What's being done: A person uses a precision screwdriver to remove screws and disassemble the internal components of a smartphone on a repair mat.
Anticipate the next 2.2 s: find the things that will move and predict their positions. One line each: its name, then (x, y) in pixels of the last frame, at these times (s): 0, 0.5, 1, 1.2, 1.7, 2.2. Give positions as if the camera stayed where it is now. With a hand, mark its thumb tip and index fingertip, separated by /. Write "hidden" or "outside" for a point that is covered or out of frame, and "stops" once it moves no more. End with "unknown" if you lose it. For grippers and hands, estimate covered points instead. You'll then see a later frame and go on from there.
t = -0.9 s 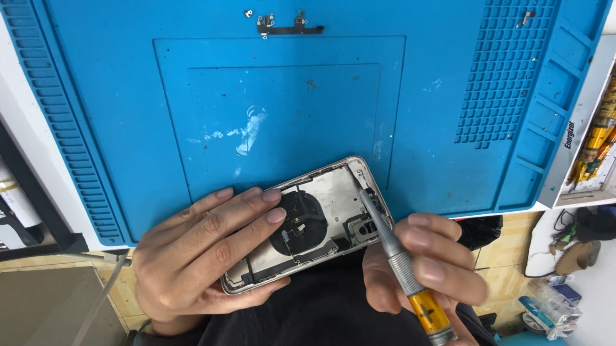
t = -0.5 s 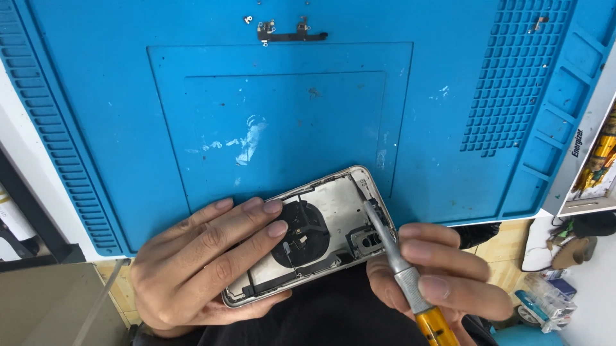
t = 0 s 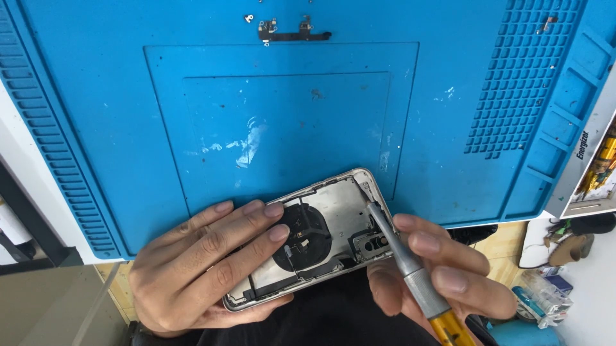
yellow and silver precision screwdriver: (411, 271) (413, 267) (411, 269) (409, 271) (408, 272) (388, 270)
left hand: (294, 292)/(279, 231) (293, 293)/(277, 233) (291, 298)/(275, 230) (293, 300)/(275, 230) (296, 303)/(280, 234) (270, 290)/(279, 238)
right hand: (385, 271)/(435, 267) (397, 253)/(439, 262) (393, 255)/(439, 268) (389, 258)/(438, 270) (402, 302)/(437, 296) (388, 294)/(395, 298)

